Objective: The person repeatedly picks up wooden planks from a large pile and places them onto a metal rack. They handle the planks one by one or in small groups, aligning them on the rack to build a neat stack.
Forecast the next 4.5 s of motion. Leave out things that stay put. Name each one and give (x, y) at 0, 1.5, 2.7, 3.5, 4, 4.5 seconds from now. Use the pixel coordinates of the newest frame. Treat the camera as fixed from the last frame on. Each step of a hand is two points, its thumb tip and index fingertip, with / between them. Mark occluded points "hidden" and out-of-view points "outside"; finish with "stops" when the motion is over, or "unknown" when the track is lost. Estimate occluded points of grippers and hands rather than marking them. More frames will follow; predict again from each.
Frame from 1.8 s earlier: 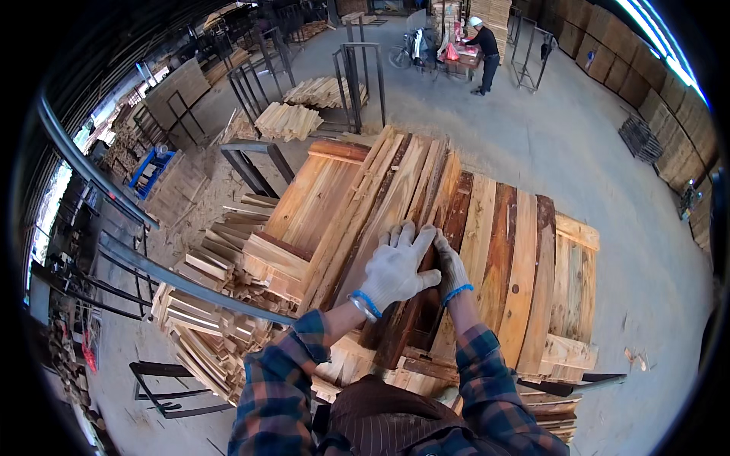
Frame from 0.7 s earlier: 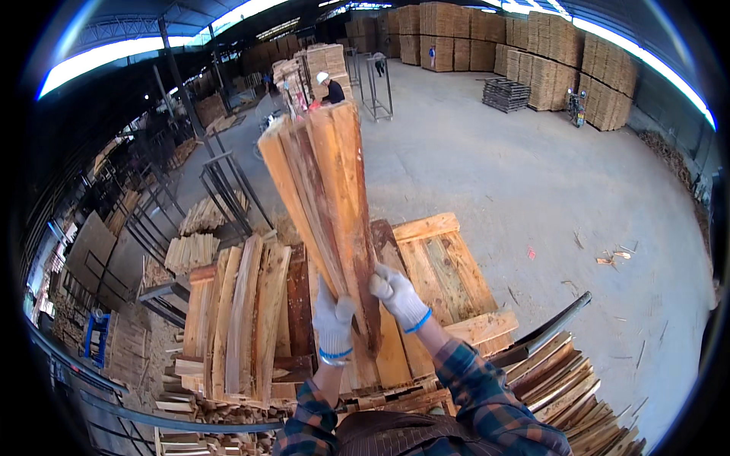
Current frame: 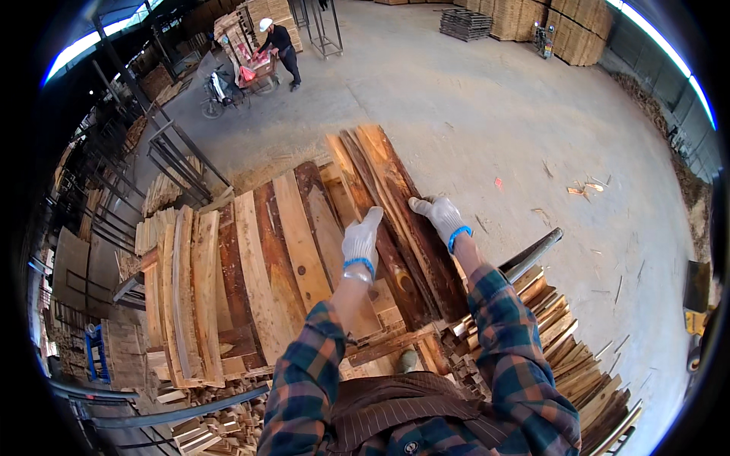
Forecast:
bundle of reddish bark-edged planks: (397, 222) (374, 219) stops
pale flat plank: (206, 294) (206, 294) (316, 219) (305, 173) stops
orange and dark red plank: hidden hidden hidden hidden (167, 312) (202, 316)
left hand: (378, 208)/(368, 225) (285, 289)/(259, 264) (207, 319)/(180, 297) (207, 310)/(182, 285) (185, 299)/(180, 282) (217, 306)/(192, 286)
right hand: (412, 202)/(417, 210) (309, 244)/(309, 228) (323, 244)/(310, 210) (277, 215)/(265, 195) (200, 293)/(216, 282) (347, 285)/(350, 266)

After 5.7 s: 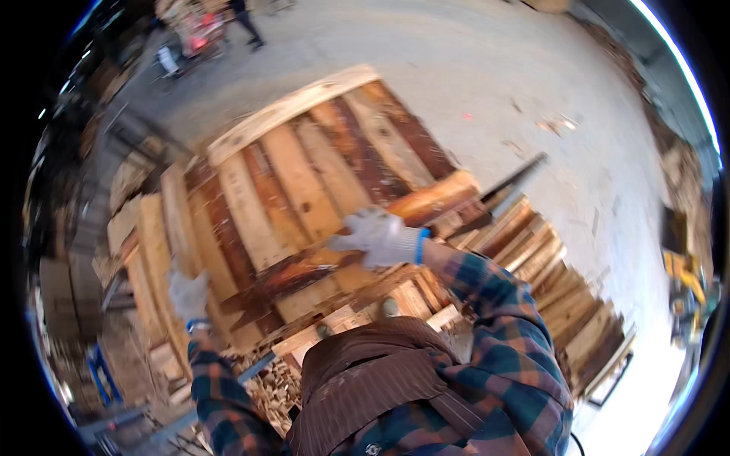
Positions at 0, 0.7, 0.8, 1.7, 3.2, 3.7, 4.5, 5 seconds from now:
bundle of tan planks: (169, 256) (190, 279) (192, 272) (187, 277) (177, 283) (174, 285) (168, 290) (163, 291)
left hand: (203, 274)/(174, 255) (173, 294)/(156, 289) (171, 285)/(158, 280) (172, 278)/(182, 272) (163, 288)/(171, 298) (165, 301)/(143, 289) (151, 302)/(148, 302) (144, 296)/(146, 298)
right hand: (368, 257)/(335, 244) (195, 261)/(215, 224) (205, 253)/(223, 225) (185, 269)/(202, 257) (185, 266)/(196, 263) (207, 250)/(220, 240) (185, 268)/(199, 260) (176, 290)/(177, 249)

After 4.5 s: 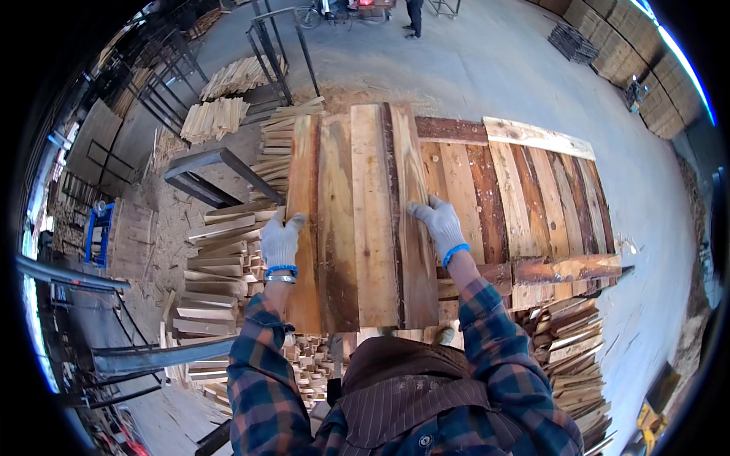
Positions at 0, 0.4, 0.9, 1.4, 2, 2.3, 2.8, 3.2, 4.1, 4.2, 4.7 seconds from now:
bundle of tan planks: (363, 217) (358, 214) (379, 218) (375, 220) (418, 216) hidden hidden hidden hidden hidden hidden
left hand: (302, 214)/(283, 210) (284, 202)/(273, 204) (282, 199)/(280, 203) (265, 206)/(264, 204) (321, 194)/(314, 179) (527, 278)/(522, 256) (553, 335)/(545, 323) (554, 330)/(548, 319) (552, 343)/(548, 342) (554, 344)/(549, 343) (558, 346)/(555, 343)
right hand: (413, 206)/(417, 206) (388, 223)/(417, 183) (426, 217)/(433, 195) (433, 213)/(438, 200) (437, 217)/(442, 210) (525, 328)/(523, 306) (529, 384)/(524, 384) (528, 388)/(526, 387) (528, 375)/(524, 371) (536, 370)/(533, 364) (550, 365)/(538, 363)

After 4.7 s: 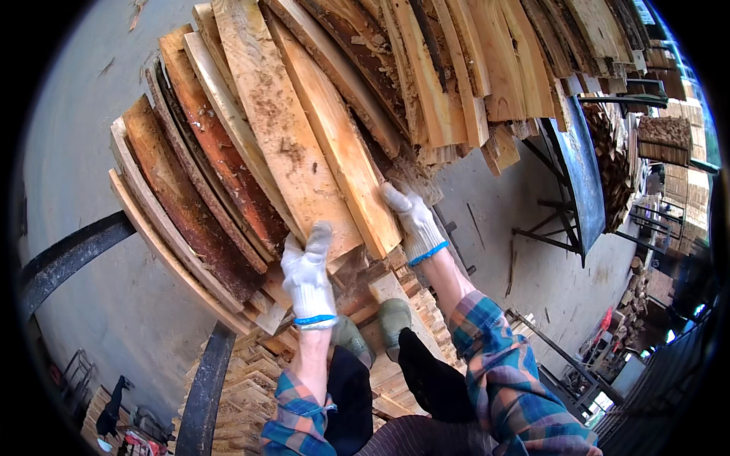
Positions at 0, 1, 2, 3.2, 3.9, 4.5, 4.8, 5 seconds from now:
bundle of sawdusty light planks: (302, 137) (260, 155) (327, 222) (320, 325) hidden hidden hidden hidden
left hand: (316, 236)/(308, 223) (246, 225)/(206, 234) (277, 305)/(291, 296) (330, 391)/(282, 335) outside unknown
right hand: (388, 184)/(382, 187) (316, 170)/(320, 151) (392, 201)/(390, 201) (386, 269)/(370, 267) (466, 380)/(425, 362) unknown

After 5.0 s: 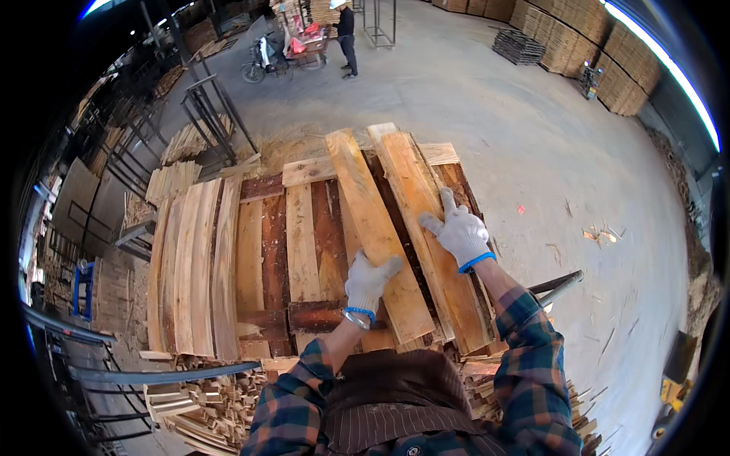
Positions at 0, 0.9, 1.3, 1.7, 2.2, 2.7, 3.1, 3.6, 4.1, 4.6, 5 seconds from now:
bundle of sawdusty light planks: (411, 237) (385, 243) (224, 232) (152, 178) (185, 214) (284, 262) (307, 265) (277, 266) (266, 270) stops
golden broad plank: hidden hidden hidden hidden hidden hidden (328, 260) (289, 262) (236, 279) stops
light orange plank: hidden hidden (432, 234) (432, 234) (432, 234) (432, 234) (432, 234) (432, 234) (432, 234) (421, 240) (308, 262)
left hand: (399, 257)/(373, 253) (350, 264)/(336, 245) (229, 292)/(216, 230) (190, 274)/(137, 238) (207, 281)/(169, 244) (267, 263)/(257, 246) (239, 270)/(223, 244) (240, 280)/(226, 257) (225, 274)/(211, 253) (229, 276)/(215, 254) (233, 275)/(219, 252)
right hand: (419, 219)/(448, 189) (418, 245)/(430, 201) (239, 216)/(263, 190) (162, 270)/(177, 218) (192, 245)/(210, 233) (285, 242)/(294, 248) (321, 241)/(338, 243) (269, 255)/(300, 238) (250, 265)/(268, 231) (401, 255)/(422, 211) (302, 256)/(312, 231)

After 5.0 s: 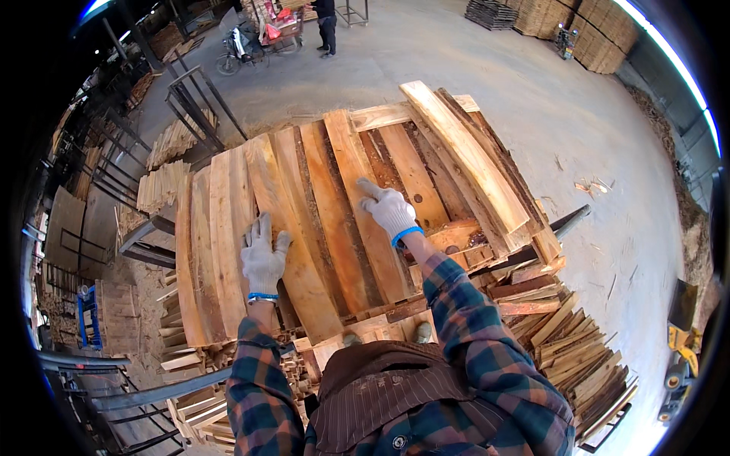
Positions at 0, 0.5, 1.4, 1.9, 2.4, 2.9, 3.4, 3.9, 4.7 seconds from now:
golden broad plank: (287, 239) (286, 237) (274, 240) (273, 238) (279, 240) (234, 259) (285, 336) (271, 335) (265, 303)
orange plank with dark bark edge: hidden hidden (511, 184) (511, 184) (511, 184) (490, 171) (306, 206) (257, 299) (244, 180)
cream-colored plank: (468, 154) (469, 148) (407, 207) (407, 207) (407, 207) (407, 207) (407, 207) (407, 207) hidden
tan plank: hidden hidden (447, 187) (411, 173) stops
brown rough plank: hidden hidden (495, 175) (483, 169) (461, 183) (437, 165) stops
left hand: (283, 235)/(263, 215) (281, 229)/(255, 210) (287, 217)/(252, 201) (286, 216)/(252, 202) (287, 219)/(251, 206) (229, 254)/(211, 237) (247, 333)/(256, 337) (247, 330)/(253, 334) (272, 260)/(243, 247)
right hand: (359, 202)/(363, 178) (430, 170)/(441, 142) (443, 167)/(453, 147) (475, 182)/(475, 173) (444, 177)/(451, 156) (486, 181)/(484, 149) (356, 232)/(321, 185) (265, 319)/(240, 295) (275, 192)/(253, 170)

